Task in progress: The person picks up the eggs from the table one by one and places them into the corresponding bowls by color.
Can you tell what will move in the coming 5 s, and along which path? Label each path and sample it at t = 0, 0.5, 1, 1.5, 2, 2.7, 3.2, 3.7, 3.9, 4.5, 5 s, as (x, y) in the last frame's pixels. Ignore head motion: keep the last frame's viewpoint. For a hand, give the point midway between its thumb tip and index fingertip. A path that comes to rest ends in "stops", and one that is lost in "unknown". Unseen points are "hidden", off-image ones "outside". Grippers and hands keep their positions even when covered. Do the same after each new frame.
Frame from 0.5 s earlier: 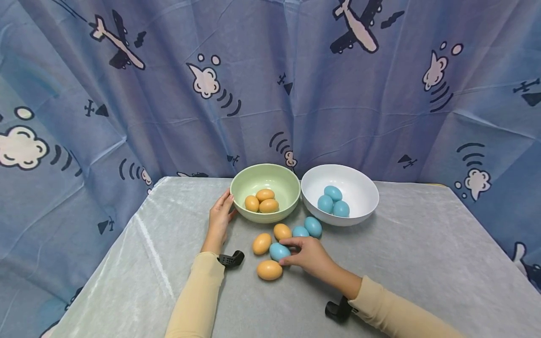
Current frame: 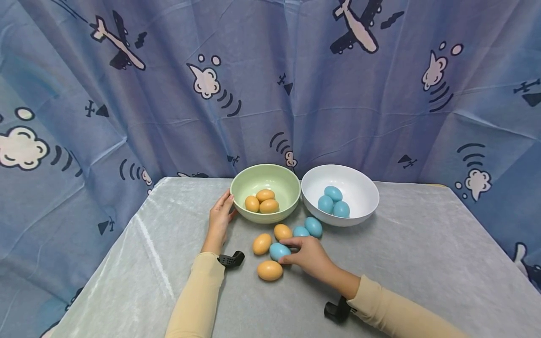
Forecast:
blue egg: (280, 253) (284, 241) (294, 223) (307, 205) (314, 194) (318, 187) (317, 186) (317, 189) (317, 190) (316, 194) (316, 196)
right hand: (288, 251) (293, 238) (303, 220) (316, 203) (324, 191) (328, 184) (326, 183) (325, 185) (325, 187) (324, 190) (323, 192)

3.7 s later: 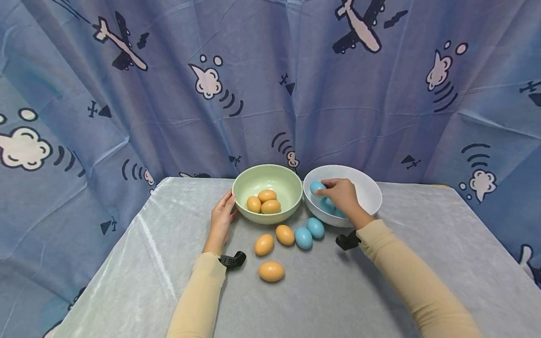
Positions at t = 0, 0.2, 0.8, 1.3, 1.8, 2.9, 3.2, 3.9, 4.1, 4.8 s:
right hand: (328, 186) (327, 187) (326, 191) (325, 193) (326, 187) (318, 224) (317, 230) (313, 234) (311, 235) (308, 236)

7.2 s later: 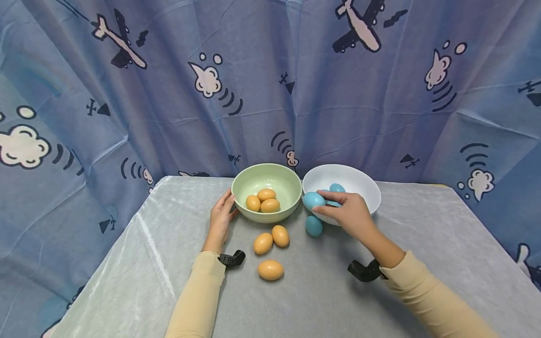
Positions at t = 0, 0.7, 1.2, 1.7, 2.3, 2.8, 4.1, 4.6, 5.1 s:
blue egg: (314, 202) (323, 197) (322, 199) (323, 201) (325, 205) stops
right hand: (324, 200) (332, 194) (331, 198) (331, 201) (333, 196) (328, 217) (327, 232) (321, 228) (318, 225)

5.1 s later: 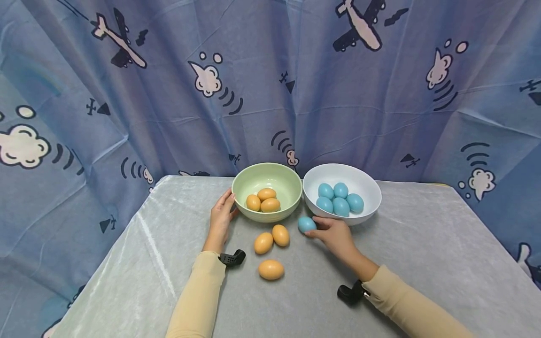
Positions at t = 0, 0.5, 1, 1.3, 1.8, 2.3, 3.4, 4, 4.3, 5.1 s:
blue egg: (307, 226) (300, 227) (298, 225) (299, 217) (309, 197) (317, 188) (317, 193) (315, 197) stops
right hand: (319, 225) (310, 224) (308, 222) (309, 214) (320, 194) (327, 185) (326, 190) (324, 194) (326, 189) (307, 214)

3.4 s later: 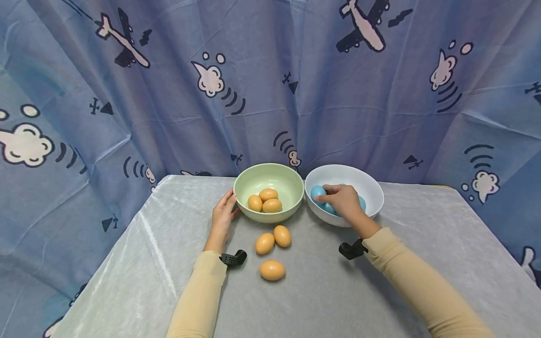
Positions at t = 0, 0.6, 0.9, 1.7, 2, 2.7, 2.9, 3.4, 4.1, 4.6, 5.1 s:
orange egg: (282, 237) (282, 237) (282, 237) (282, 237) (282, 237) (282, 237) (282, 236) (282, 236) (284, 227) (286, 210) (285, 196)
right hand: (328, 191) (326, 195) (328, 190) (309, 215) (302, 221) (296, 230) (295, 230) (291, 233) (292, 225) (294, 206) (294, 192)

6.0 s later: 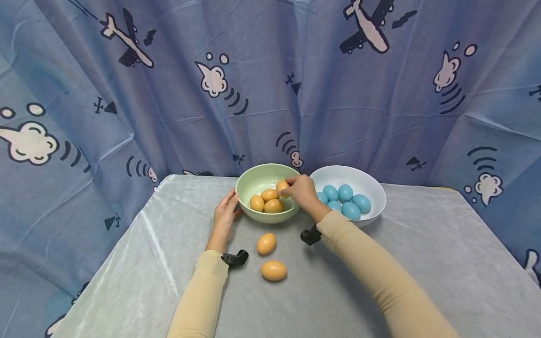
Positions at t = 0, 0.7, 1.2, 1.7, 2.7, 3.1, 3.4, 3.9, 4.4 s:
right hand: (291, 186) (288, 195) (288, 193) (285, 201) (290, 238) (288, 246) (288, 255) (287, 265) (283, 268)

